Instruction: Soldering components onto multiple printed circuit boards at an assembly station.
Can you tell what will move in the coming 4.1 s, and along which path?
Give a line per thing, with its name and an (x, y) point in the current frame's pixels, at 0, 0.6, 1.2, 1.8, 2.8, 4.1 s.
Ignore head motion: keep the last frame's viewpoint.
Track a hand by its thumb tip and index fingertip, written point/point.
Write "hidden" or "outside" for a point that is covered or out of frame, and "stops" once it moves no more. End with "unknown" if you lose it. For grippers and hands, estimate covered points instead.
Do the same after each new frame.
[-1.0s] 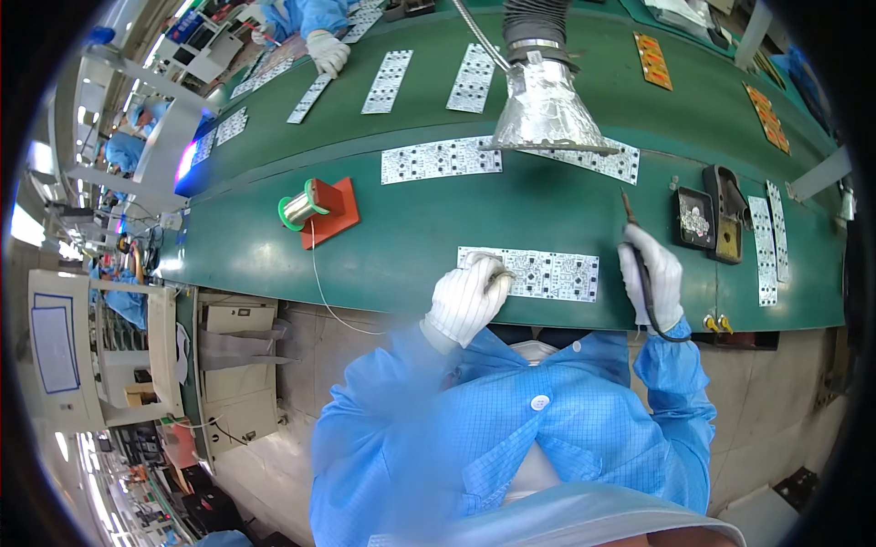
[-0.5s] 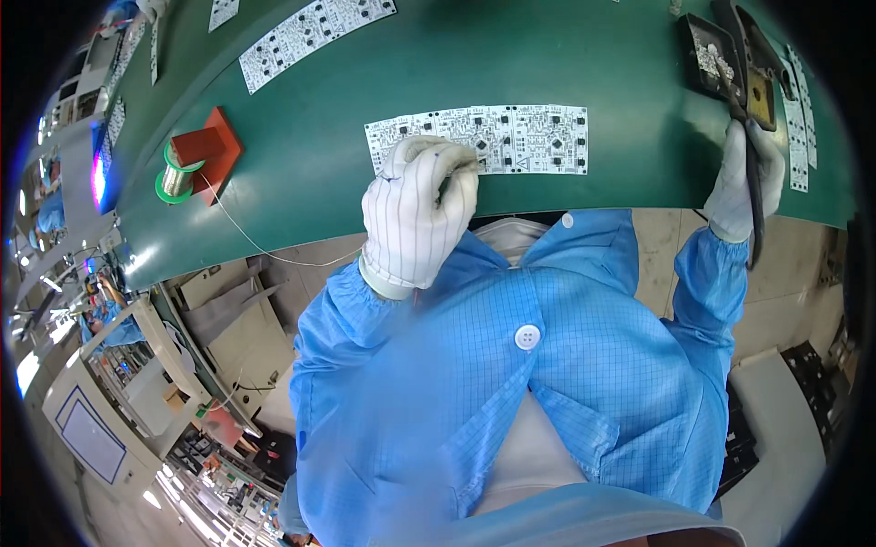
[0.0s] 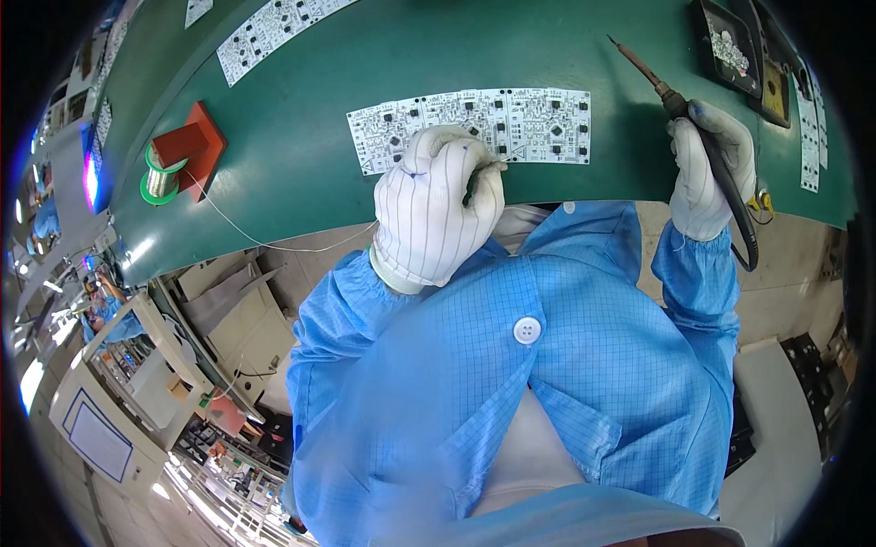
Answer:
white circuit board panel: (469, 127) (468, 127) (466, 129) (529, 126) stops
black soldering iron: (691, 126) (692, 121) (692, 116) (699, 113) (579, 79) (710, 121)
thin solder wire: (326, 248) (328, 253) (298, 269) (317, 259) (307, 258) (302, 273)
left hand: (484, 166)/(483, 158) (482, 193)/(475, 189) (409, 198)/(402, 195) (447, 201)/(441, 196) (435, 145)/(420, 141) (403, 169)/(396, 165)
right hand: (682, 125)/(692, 108) (684, 122)/(694, 105) (688, 117)/(696, 100) (696, 117)/(703, 103) (579, 93)/(568, 67) (701, 127)/(715, 97)

